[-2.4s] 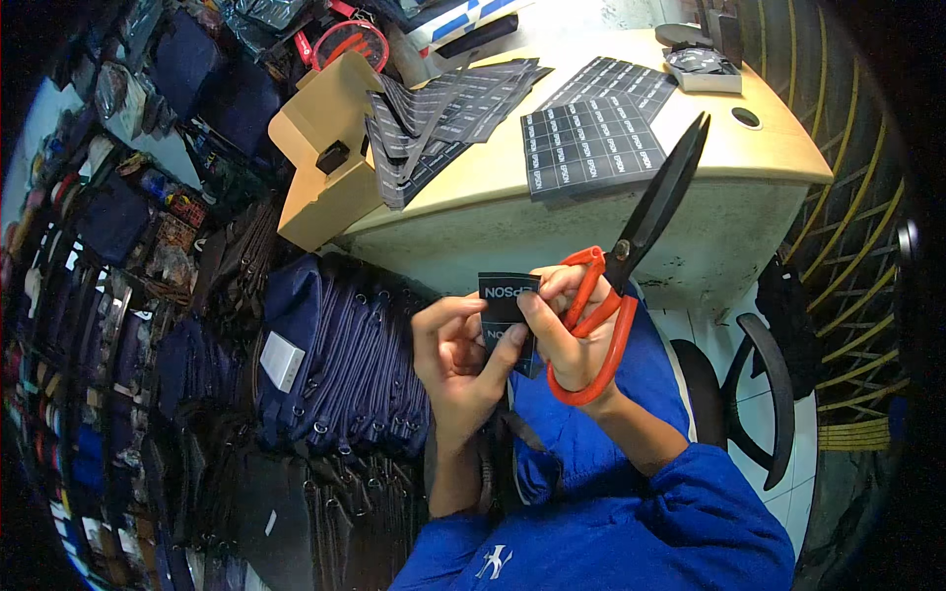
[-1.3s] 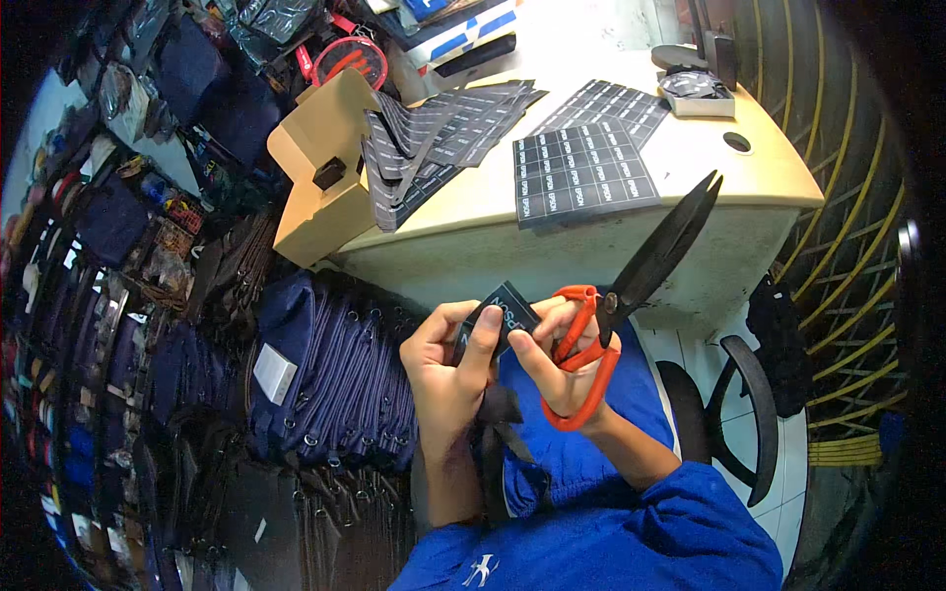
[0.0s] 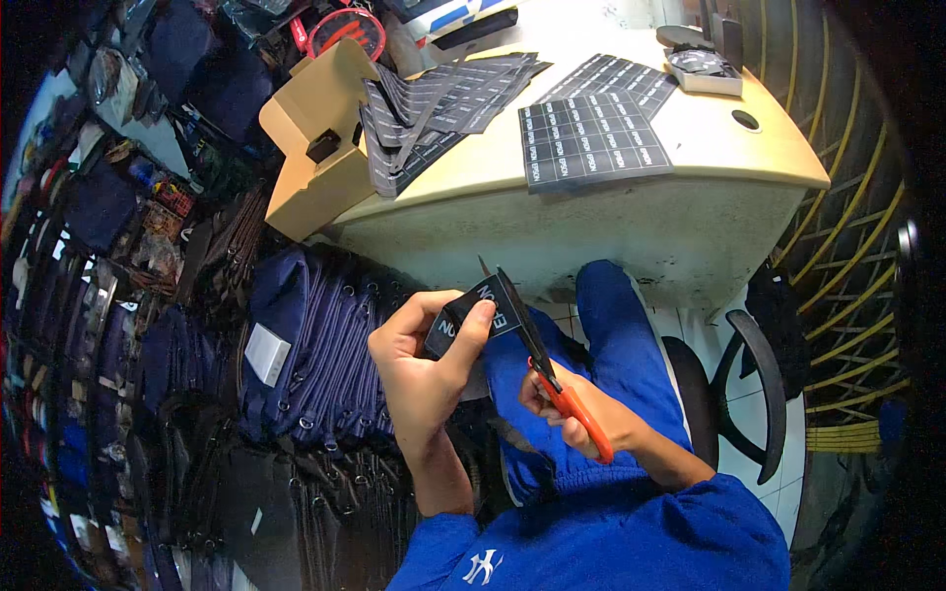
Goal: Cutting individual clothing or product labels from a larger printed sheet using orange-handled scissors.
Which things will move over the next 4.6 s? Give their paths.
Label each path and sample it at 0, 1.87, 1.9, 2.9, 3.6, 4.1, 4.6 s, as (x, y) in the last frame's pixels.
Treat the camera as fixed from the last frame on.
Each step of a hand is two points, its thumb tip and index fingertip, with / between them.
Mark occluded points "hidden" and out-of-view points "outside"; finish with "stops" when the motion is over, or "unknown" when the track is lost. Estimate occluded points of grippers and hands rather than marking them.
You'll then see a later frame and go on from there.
orange-handled scissors: (542, 369) (547, 369) (547, 369) (548, 370) (548, 371) (576, 322) (602, 277)
black EPSON label strip: (467, 318) (472, 318) (473, 318) (470, 314) (464, 317) (480, 323) (523, 334)
left hand: (487, 306)/(474, 301) (492, 303)/(476, 301) (493, 303)/(476, 301) (486, 298)/(472, 298) (479, 302)/(466, 300) (494, 311)/(486, 310) (523, 342)/(494, 277)
right hand: (564, 430)/(538, 402) (544, 402)/(551, 407) (544, 401)/(551, 408) (541, 403)/(555, 416) (539, 405)/(563, 420) (561, 368)/(549, 379) (555, 313)/(568, 305)

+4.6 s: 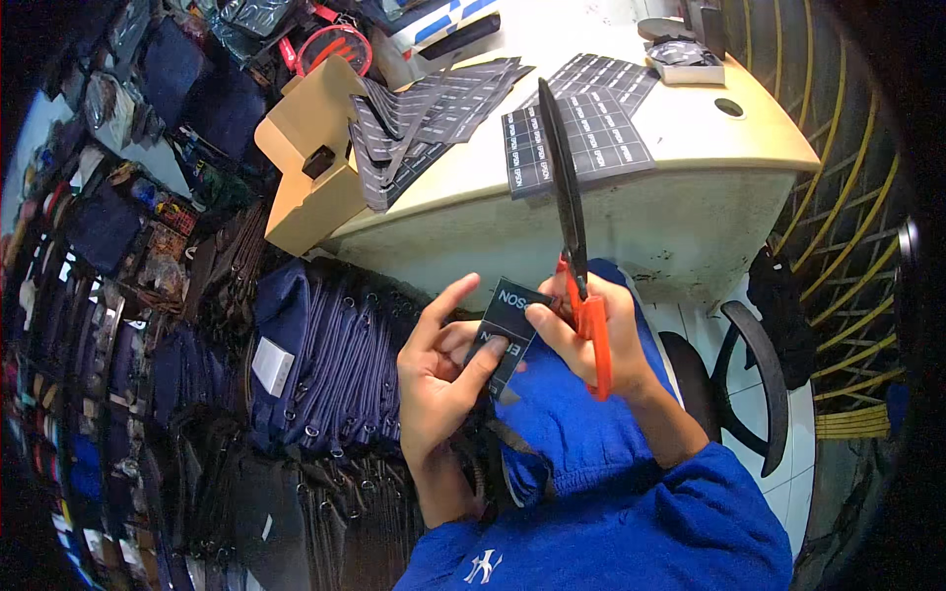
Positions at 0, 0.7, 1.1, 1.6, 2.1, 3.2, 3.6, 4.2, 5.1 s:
orange-handled scissors: (578, 278) (586, 297) (598, 361) (599, 389) (598, 386) (594, 391) (594, 394) stops
black EPSON label strip: (503, 337) (470, 353) (453, 379) (480, 401) (487, 399) (495, 400) stops
left hand: (504, 344)/(474, 283) (493, 370)/(457, 294) (475, 397)/(441, 315) (487, 431)/(481, 340) (488, 430)/(493, 339) (492, 430)/(505, 339) (496, 437)/(506, 340) (501, 438)/(506, 342) (491, 439)/(499, 333)
right hand: (532, 315)/(545, 307) (566, 365)/(574, 304) (616, 417)/(608, 364) (623, 442)/(610, 401) (627, 439)/(614, 402) (618, 442)/(603, 405) (614, 434)/(596, 410) (614, 432)/(596, 409) (621, 438)/(607, 417)

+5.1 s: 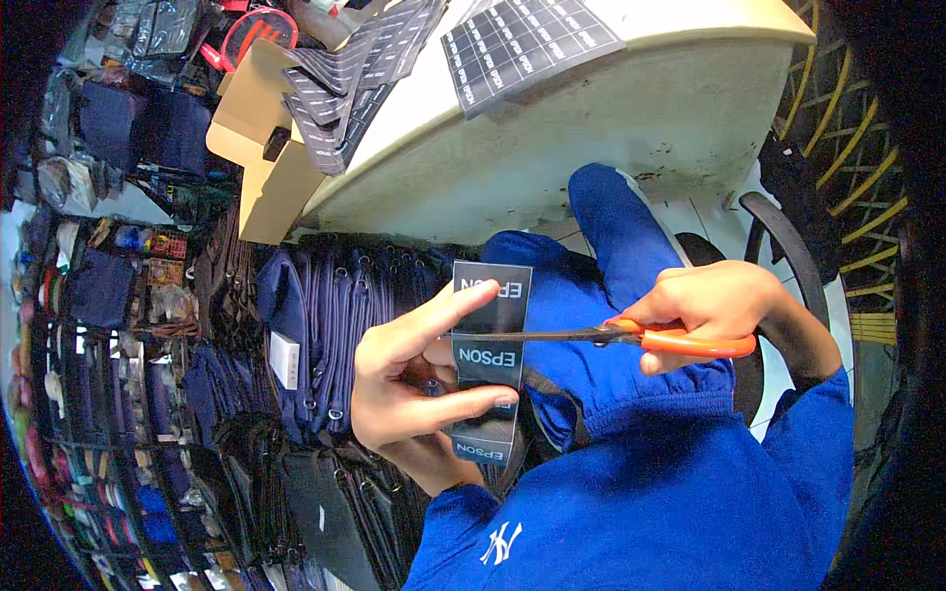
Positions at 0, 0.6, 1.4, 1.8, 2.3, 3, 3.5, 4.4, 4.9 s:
orange-handled scissors: (613, 335) (615, 338) (613, 339) (611, 333) (621, 257) (578, 115) outside (551, 218) (631, 251)
black EPSON label strip: (489, 365) (489, 369) (486, 380) (486, 399) (482, 386) (522, 355) (519, 358) (500, 275) (491, 334)
single black EPSON label: hidden hidden hidden (492, 296) (468, 277) (550, 145) (552, 19) stops
left hand: (490, 406)/(470, 283) (497, 403)/(475, 281) (492, 405)/(479, 293) (490, 398)/(477, 279) (503, 381)/(466, 258) (543, 345)/(500, 241) (518, 328)/(498, 302) (516, 295)/(480, 249) (502, 340)/(454, 260)
right hand: (643, 384)/(626, 354) (643, 386)/(628, 355) (640, 385)/(658, 358) (636, 381)/(670, 348) (627, 300)/(652, 298) (565, 169)/(591, 182) (562, 1)/(587, 18) (522, 281)/(529, 267) (638, 319)/(636, 273)

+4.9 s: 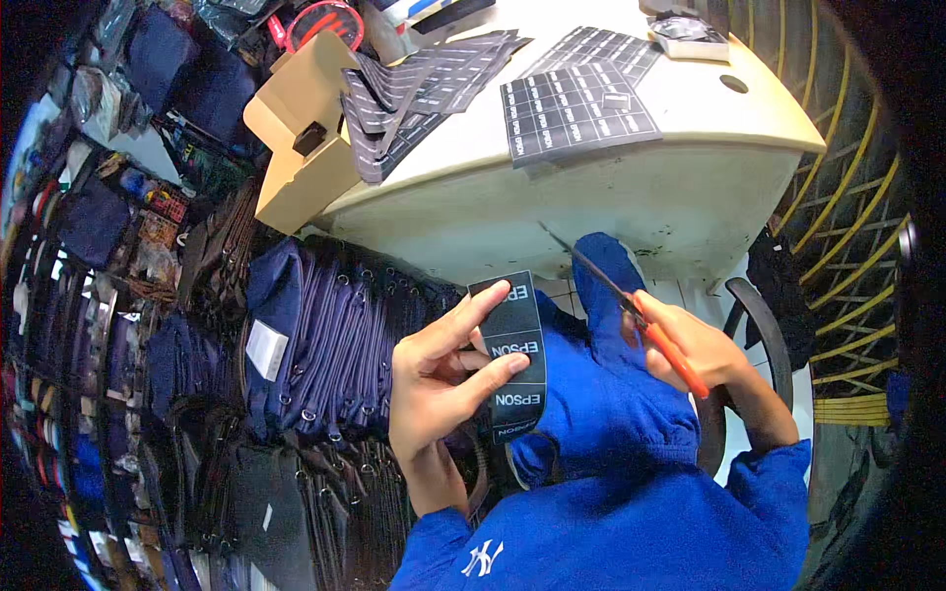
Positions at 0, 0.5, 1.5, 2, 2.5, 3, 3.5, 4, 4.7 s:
orange-handled scissors: (633, 307) (636, 366) (623, 373) (621, 379) stops
black EPSON label strip: (513, 355) (522, 383) (532, 387) stops
left hand: (519, 362)/(495, 284) (524, 394)/(524, 305) (527, 403)/(540, 321) stops
right hand: (632, 363)/(632, 327) (667, 417)/(648, 378) (661, 425)/(634, 387) (666, 436)/(629, 391) (663, 440)/(627, 393) (656, 435)/(633, 395) (637, 412)/(637, 400) (636, 414)/(638, 398) (632, 413)/(652, 402)

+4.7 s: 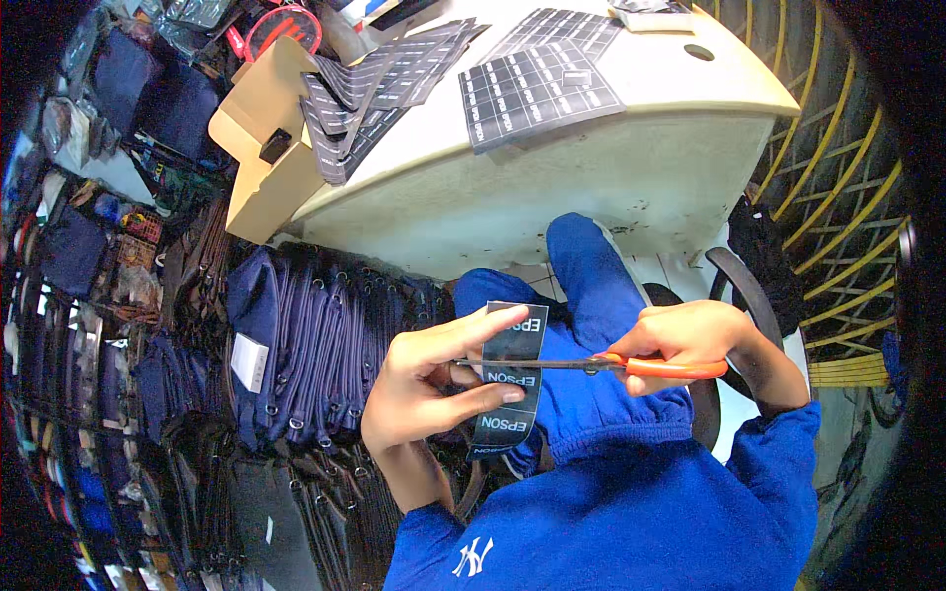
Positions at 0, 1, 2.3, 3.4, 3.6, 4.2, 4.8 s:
orange-handled scissors: (602, 363) (603, 364) (606, 236) (603, 101) (547, 230) (562, 218) (586, 309)
black EPSON label strip: (510, 381) (510, 382) (522, 397) (505, 364) (518, 336) (512, 308) (474, 331)
single black EPSON label: hidden hidden (531, 303) (556, 84) stops
left hand: (506, 393)/(517, 309) (509, 405)/(511, 312) (531, 380)/(524, 280) (501, 347)/(476, 264) (514, 315)/(477, 232) (521, 328)/(463, 260) (485, 352)/(447, 278)
right hand: (617, 394)/(639, 381) (620, 395)/(648, 380) (589, 302)/(588, 297) (583, 139)/(586, 151) (541, 304)/(549, 286) (528, 273)/(537, 268) (591, 390)/(594, 326)

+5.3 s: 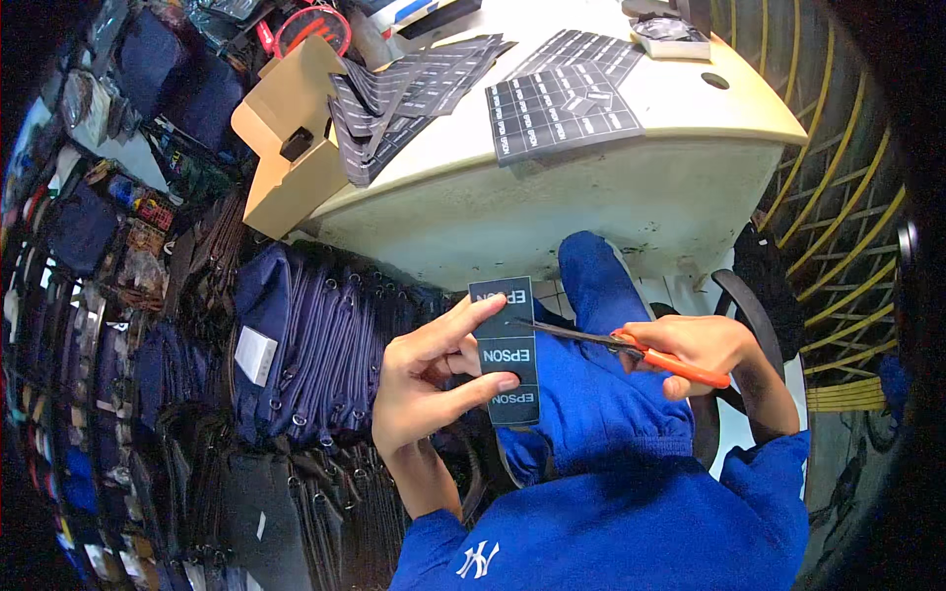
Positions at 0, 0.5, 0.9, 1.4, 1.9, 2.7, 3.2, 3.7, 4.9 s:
orange-handled scissors: (624, 346) (615, 357) (607, 363) (607, 365) (609, 368) (608, 371) (610, 373) (611, 374) (608, 366)
black EPSON label strip: (507, 352) (517, 371) (520, 374) (524, 373) (526, 376) (521, 379) (522, 381) (523, 382) (515, 395)
left hand: (509, 381)/(494, 295) (511, 402)/(515, 316) (509, 402)/(518, 320) (511, 404)/(523, 322) (512, 406)/(527, 326) (506, 406)/(522, 328) (509, 408)/(526, 327) (508, 409)/(524, 331) (510, 405)/(513, 322)
right hand: (666, 401)/(629, 364) (660, 402)/(624, 377) (644, 408)/(627, 384) (647, 410)/(631, 385) (656, 420)/(623, 386) (625, 403)/(629, 392) (625, 402)/(640, 392) (626, 405)/(644, 393) (622, 398)/(650, 382)

